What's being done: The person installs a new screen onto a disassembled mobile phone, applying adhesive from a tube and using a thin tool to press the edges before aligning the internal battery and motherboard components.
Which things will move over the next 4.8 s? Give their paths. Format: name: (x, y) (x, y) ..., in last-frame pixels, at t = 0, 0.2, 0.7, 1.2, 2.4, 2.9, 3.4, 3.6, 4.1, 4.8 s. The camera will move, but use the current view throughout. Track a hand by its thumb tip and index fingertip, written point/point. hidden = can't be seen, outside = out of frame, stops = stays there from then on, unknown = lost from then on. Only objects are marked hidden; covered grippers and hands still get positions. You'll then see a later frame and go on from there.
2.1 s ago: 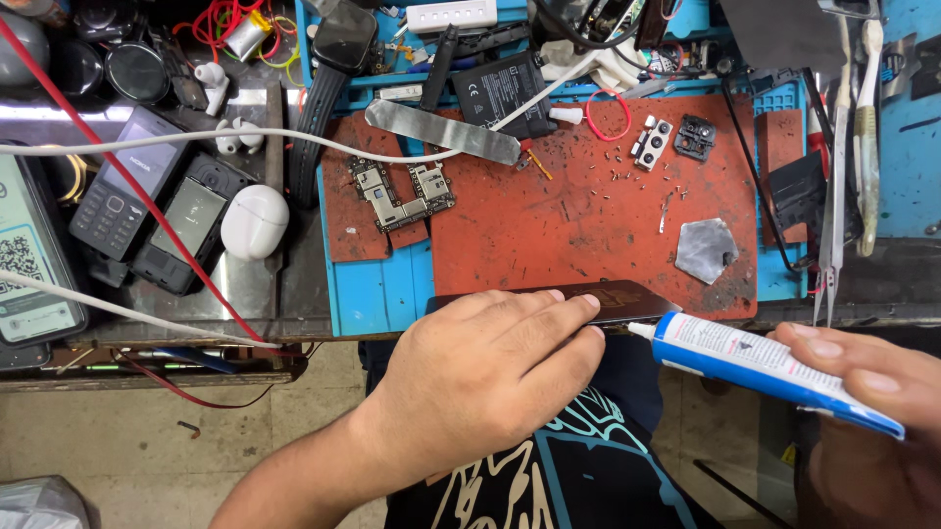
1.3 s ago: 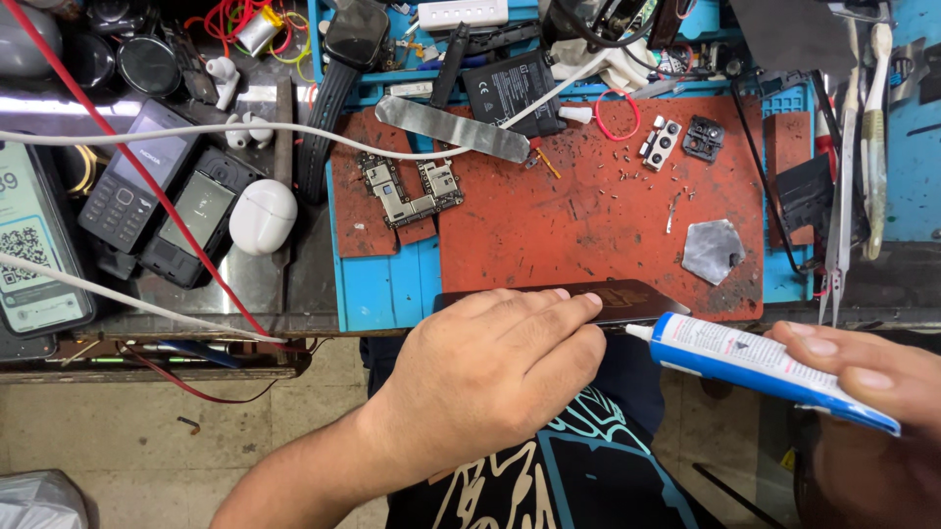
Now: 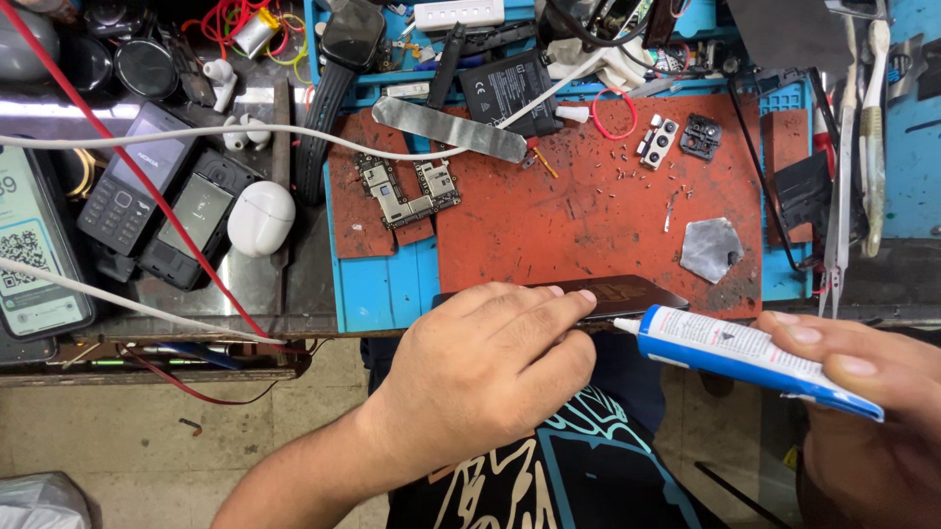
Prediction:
blue T-7000 adhesive tube: (750, 357) (758, 359) (777, 360) (838, 248) (751, 191) stops
long metal tweezers: (847, 154) (847, 154) (847, 154) (847, 154) (847, 154) (847, 154) (914, 366) (842, 410) (758, 416) (756, 411)
left hand: (568, 363)/(563, 349) (569, 366)/(585, 332) (567, 372)/(590, 329) (570, 368)/(595, 327) (570, 359)/(596, 321) (568, 363)/(595, 318) (566, 364)/(595, 322) (566, 368)/(593, 323) (566, 366)/(589, 322) (570, 368)/(601, 316)
right hand: (823, 383)/(843, 374) (829, 387)/(855, 376) (860, 401)/(876, 383) (870, 266)/(897, 234) (857, 212)/(879, 179) (830, 230)/(887, 185) (877, 364)/(929, 328) (755, 404)/(824, 377) (644, 351)/(695, 360) (646, 346)/(694, 356)

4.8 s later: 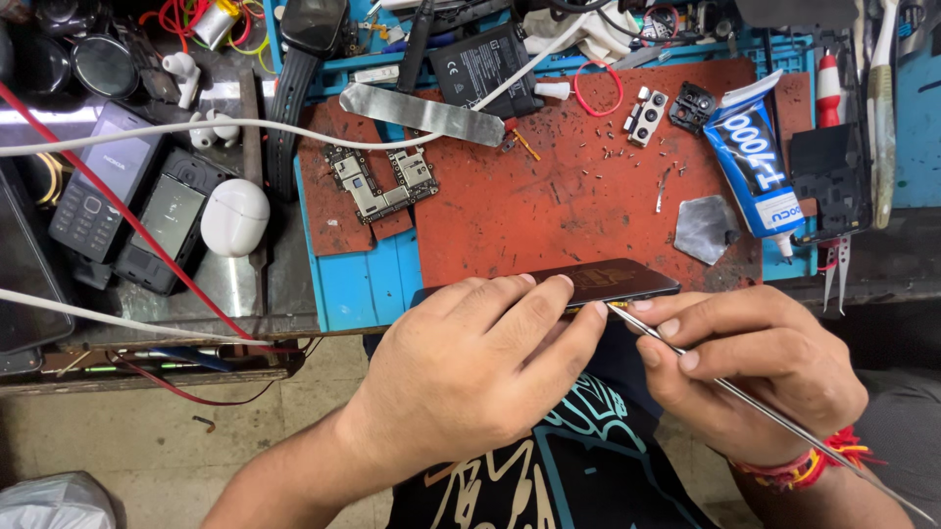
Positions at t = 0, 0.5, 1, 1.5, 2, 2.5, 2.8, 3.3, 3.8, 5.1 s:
right hand: (640, 335)/(689, 345) (643, 329)/(694, 344) (660, 334)/(711, 351) (662, 329)/(713, 346) (656, 326)/(707, 340) (650, 325)/(703, 340) (646, 326)/(702, 340) (645, 332)/(703, 345) stops

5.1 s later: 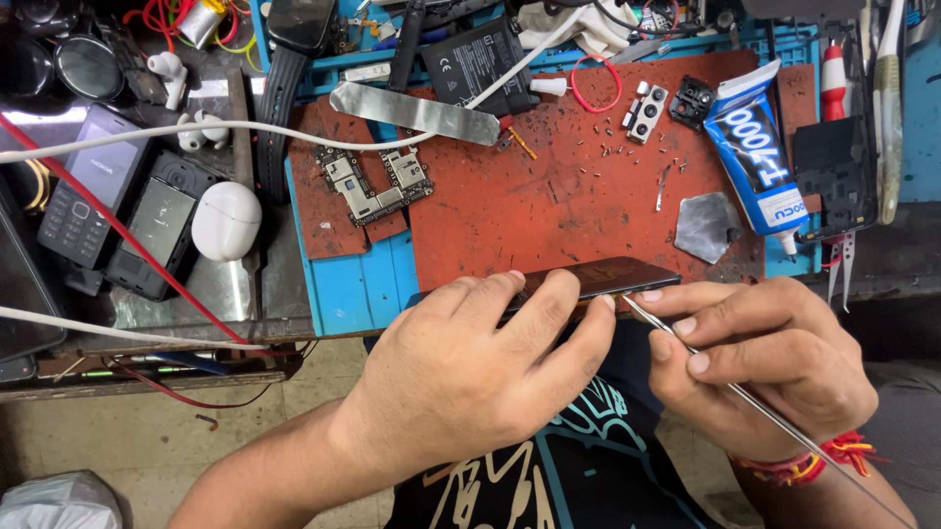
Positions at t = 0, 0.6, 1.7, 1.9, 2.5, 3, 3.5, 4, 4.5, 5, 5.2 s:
long metal tweezers: (760, 406) (759, 405) (756, 407) (754, 409) (770, 455) (681, 466) (651, 422) (750, 427) (662, 389) stops
left hand: (564, 357)/(595, 303) (564, 357)/(594, 302) (562, 357)/(580, 311) (554, 365)/(572, 312) (561, 356)/(571, 315) (559, 356)/(566, 316) (558, 354)/(567, 318) (556, 347)/(568, 306) (559, 356)/(565, 314) stops
right hand: (648, 336)/(702, 349) (645, 328)/(703, 346) (641, 332)/(699, 348) (641, 334)/(698, 350) (712, 361)/(722, 338) (665, 355)/(627, 294) (663, 338)/(619, 286) (699, 330)/(668, 295) (639, 315)/(626, 292) (626, 311)/(619, 297) (631, 306)/(619, 298)

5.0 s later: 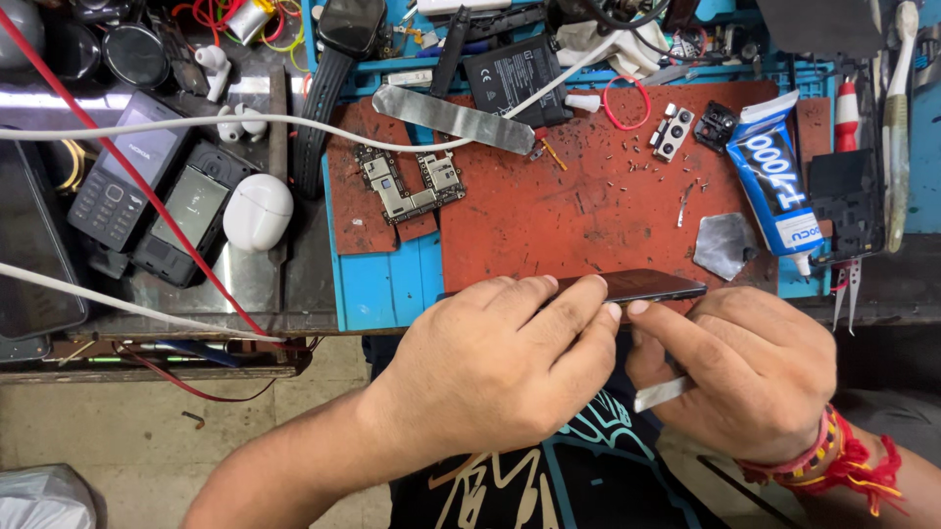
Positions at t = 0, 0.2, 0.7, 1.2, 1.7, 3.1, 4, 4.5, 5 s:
black disassembled smartphone: (573, 291) (570, 290) (569, 292) (576, 288) (578, 286) (591, 282) (587, 284) (592, 284) (603, 278)
long metal tweezers: (679, 388) (674, 384) (666, 377) (694, 364) (753, 356) (905, 374) (864, 391) (859, 393) (871, 405)
left hand: (593, 346)/(597, 317) (599, 338)/(599, 315) (596, 343)/(599, 315) (583, 351)/(589, 317) (578, 347)/(588, 313) (584, 327)/(636, 278) (586, 336)/(627, 284) (590, 334)/(631, 283) (588, 332)/(637, 273)
right hand: (649, 315)/(646, 300) (654, 311)/(646, 301) (645, 307)/(644, 298) (654, 307)/(650, 296) (670, 310)/(685, 288) (731, 308)/(791, 297) (695, 321)/(741, 333) (690, 318)/(742, 333) (683, 318)/(734, 338)

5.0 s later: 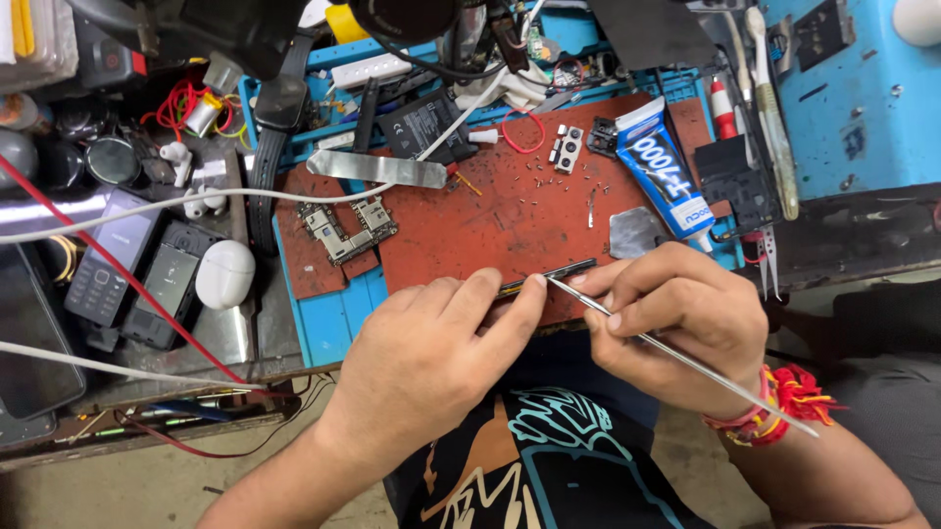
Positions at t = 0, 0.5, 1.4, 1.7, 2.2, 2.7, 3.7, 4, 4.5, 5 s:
black disassembled smartphone: (503, 289) (508, 287) (509, 287) (502, 283) (502, 283) (504, 291) (505, 308) (529, 329) (544, 397) (527, 454)
long metal tweezers: (679, 354) (836, 365) (789, 165) (753, 119) (778, 128) stops
black plastic phone inner cover: (732, 179) (732, 179) (732, 179) (732, 179) (739, 191) (771, 179) (744, 168) stops
left hand: (501, 339)/(530, 280) (491, 338)/(533, 280) (489, 329)/(534, 276) (507, 311)/(531, 270) (505, 296)/(523, 258) (505, 308)/(522, 267) (510, 325)/(511, 279) (510, 353)/(462, 282) (446, 439)/(428, 318) (462, 480)/(483, 301)
right hand: (589, 312)/(627, 321) (758, 305)/(789, 301) (828, 228)/(848, 234) (778, 159)/(792, 170) (786, 235)/(770, 207) (814, 232)/(815, 217) (797, 260)/(846, 233) (646, 391)/(676, 324) (576, 422)/(534, 403) (579, 449)/(559, 462)

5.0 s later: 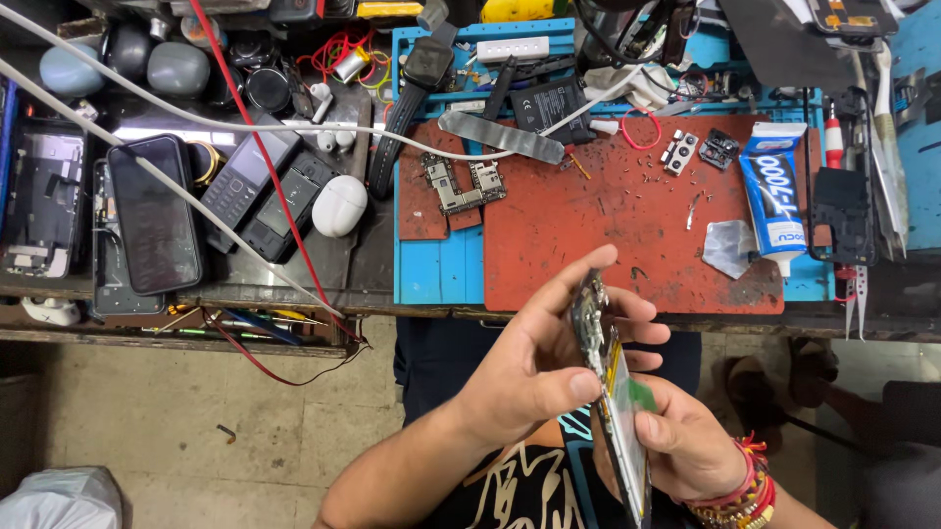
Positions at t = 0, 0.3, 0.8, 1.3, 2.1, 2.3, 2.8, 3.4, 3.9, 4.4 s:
black disassembled smartphone: (615, 397) (598, 388) (578, 340) stops
left hand: (591, 372)/(609, 248) (591, 355)/(568, 245) (607, 345)/(544, 238) (610, 348)/(539, 239) (616, 347)/(545, 241) (614, 353)/(544, 248) (614, 359)/(546, 259) stops
right hand: (653, 414)/(621, 430) (636, 409)/(595, 389) (629, 384)/(613, 366) (635, 385)/(620, 368) (639, 384)/(626, 367) (642, 385)/(626, 368) (644, 388)/(633, 374) (644, 388)/(632, 376) (649, 386)/(638, 370) (642, 383)/(632, 368)

